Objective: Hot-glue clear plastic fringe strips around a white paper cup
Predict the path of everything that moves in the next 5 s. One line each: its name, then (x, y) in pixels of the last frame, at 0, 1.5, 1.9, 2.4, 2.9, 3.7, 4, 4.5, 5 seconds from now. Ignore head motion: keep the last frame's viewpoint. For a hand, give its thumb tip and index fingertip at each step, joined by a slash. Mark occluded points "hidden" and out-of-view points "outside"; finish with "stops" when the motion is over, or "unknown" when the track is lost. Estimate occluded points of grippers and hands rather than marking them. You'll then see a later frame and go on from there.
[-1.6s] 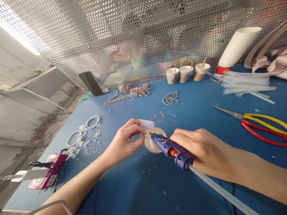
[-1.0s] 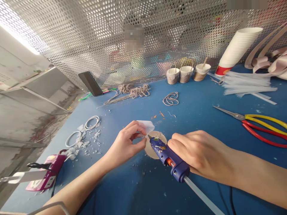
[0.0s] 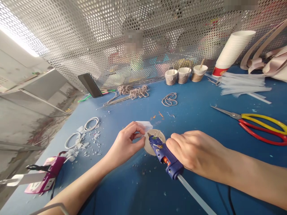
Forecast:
blue hot glue gun: (166, 156) (167, 154) (167, 154) (179, 152) (184, 126) (183, 122) (182, 120) (183, 120) (180, 118)
short white paper cup: (154, 142) (159, 139) (159, 138) (159, 139) (160, 138) stops
clear plastic fringe strip: (144, 127) (146, 128) (147, 128) (147, 128) (148, 124) (156, 122) (160, 122) stops
left hand: (145, 137)/(146, 138) (147, 139)/(147, 142) (147, 139)/(147, 142) (147, 139)/(148, 141) (141, 133)/(152, 128) (152, 123)/(152, 122) (154, 123)/(153, 124) (155, 128)/(155, 127) (154, 129)/(155, 128)
right hand: (182, 145)/(181, 158) (182, 146)/(181, 157) (183, 145)/(181, 157) (185, 147)/(186, 155) (190, 129)/(186, 129) (183, 128)/(186, 128) (171, 127)/(179, 125) (169, 129)/(176, 125) (171, 127)/(177, 121)

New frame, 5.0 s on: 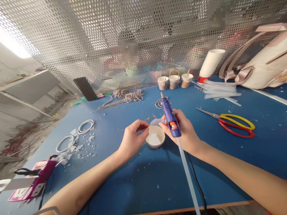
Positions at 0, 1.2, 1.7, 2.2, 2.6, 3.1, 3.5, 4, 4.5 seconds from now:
blue hot glue gun: (170, 118) (157, 122) (156, 123) (154, 123) (171, 114) (177, 122) (176, 124) (171, 137) (164, 145)
clear plastic fringe strip: (155, 122) hidden hidden (144, 142) (148, 127) (147, 126) (143, 134) stops
left hand: (148, 129)/(149, 129) (148, 131)/(148, 129) (149, 133)/(150, 130) (151, 132)/(151, 130) (145, 133)/(146, 130) (146, 134)/(145, 124) (137, 128)/(146, 121) (140, 132)/(145, 131) (139, 133)/(141, 138)
right hand: (163, 126)/(168, 120) (156, 129)/(158, 126) (155, 129)/(157, 126) (154, 131)/(156, 127) (160, 124)/(162, 119) (170, 129)/(172, 132) (172, 133)/(170, 132) (170, 142)/(168, 137) (169, 144)/(165, 145)

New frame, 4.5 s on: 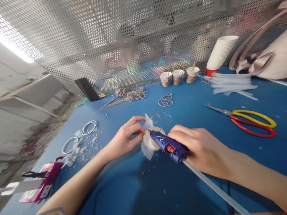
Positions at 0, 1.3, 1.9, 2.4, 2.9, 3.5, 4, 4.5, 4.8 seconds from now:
blue hot glue gun: (170, 146) (164, 149) (165, 147) (166, 150) (167, 147) (167, 146) (193, 119) (186, 117) (187, 117)
short white paper cup: (154, 139) (154, 138) (155, 138) (156, 138) (157, 138) (158, 137) (159, 137) (158, 135) (160, 135)
clear plastic fringe strip: (144, 135) (145, 143) (145, 144) (147, 145) (149, 147) (151, 148) (151, 148) (151, 143) (146, 126)
left hand: (142, 134)/(144, 139) (140, 135)/(144, 141) (140, 135)/(145, 141) (142, 135)/(145, 141) (142, 136)/(146, 141) (143, 136)/(147, 142) (145, 134)/(150, 137) (142, 133)/(146, 124) (157, 148)/(163, 142)
right hand: (175, 145)/(170, 146) (177, 140)/(176, 152) (177, 140)/(176, 151) (183, 144)/(178, 154) (186, 145)/(180, 153) (188, 145)/(182, 155) (184, 127)/(186, 127) (182, 119)/(180, 117) (187, 122)/(187, 117)

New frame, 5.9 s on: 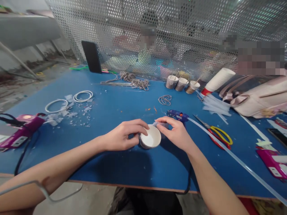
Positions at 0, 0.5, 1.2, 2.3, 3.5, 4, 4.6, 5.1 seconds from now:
clear plastic fringe strip: (157, 124) (154, 124) hidden hidden (139, 142) (138, 142) (138, 142) (154, 124)
left hand: (139, 134)/(147, 138) (146, 130)/(150, 127) (147, 130)/(150, 128) (149, 131)/(152, 127) (147, 132)/(151, 129) (145, 136)/(152, 130) (148, 127)/(150, 130) (146, 129)/(148, 132)
right hand: (158, 125)/(155, 124) (159, 127)/(154, 126) (161, 131)/(154, 130) (163, 133)/(157, 135) (161, 131)/(153, 131) (160, 133)/(154, 133) (159, 134)/(153, 133) (159, 123)/(157, 123)

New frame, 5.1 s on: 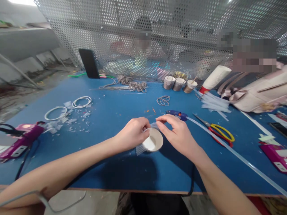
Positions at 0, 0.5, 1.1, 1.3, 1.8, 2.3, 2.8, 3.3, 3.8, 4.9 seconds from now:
blue hot glue gun: (178, 115) (178, 115) (178, 115) (178, 115) (178, 115) (178, 115) (178, 115) (177, 118) (182, 118) (161, 152)
short white paper cup: (152, 140) (150, 140) (148, 140) (146, 140) (147, 138) (148, 138) (148, 139) (146, 140) (148, 138) (146, 139)
clear plastic fringe strip: (153, 125) (140, 147) (137, 144) (136, 144) (145, 126) (149, 124) (152, 126) stops
left hand: (145, 131)/(148, 134) (145, 130)/(147, 128) (143, 131)/(144, 128) (142, 130)/(145, 128) (143, 126)/(142, 126) (141, 129)/(139, 133) (145, 133)/(142, 127) (139, 134)/(143, 130) (143, 129)/(143, 131) (142, 129)/(141, 133)
right hand: (158, 124)/(156, 125) (150, 128)/(152, 131) (148, 127)/(150, 130) (147, 127)/(148, 129) (155, 118)/(152, 124) (159, 124)/(155, 126) (184, 134)/(186, 138) (173, 123)/(173, 121) (175, 120)/(172, 123) (166, 143)/(164, 151)

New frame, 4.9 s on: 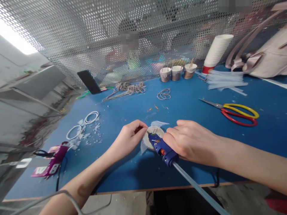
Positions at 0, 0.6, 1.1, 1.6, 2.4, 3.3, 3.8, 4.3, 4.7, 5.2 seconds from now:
blue hot glue gun: (163, 149) (164, 147) (165, 147) (165, 153) (191, 156) (209, 145) (214, 143) (213, 140) (192, 117) (180, 105)
left hand: (146, 128)/(148, 133) (145, 128)/(147, 133) (145, 128)/(147, 133) (147, 129)/(148, 133) (149, 129)/(149, 133) (145, 133)/(148, 129) (153, 131)/(150, 132) (155, 135)/(149, 129) (150, 123)/(146, 126) (149, 132)/(151, 130)
right hand: (173, 138)/(173, 146) (175, 134)/(175, 143) (176, 135)/(177, 144) (173, 138)/(176, 148) (191, 149)/(186, 150) (194, 144)/(197, 142) (198, 142)/(201, 140) (196, 140)/(199, 138) (184, 121)/(189, 124) (174, 106)/(176, 115)

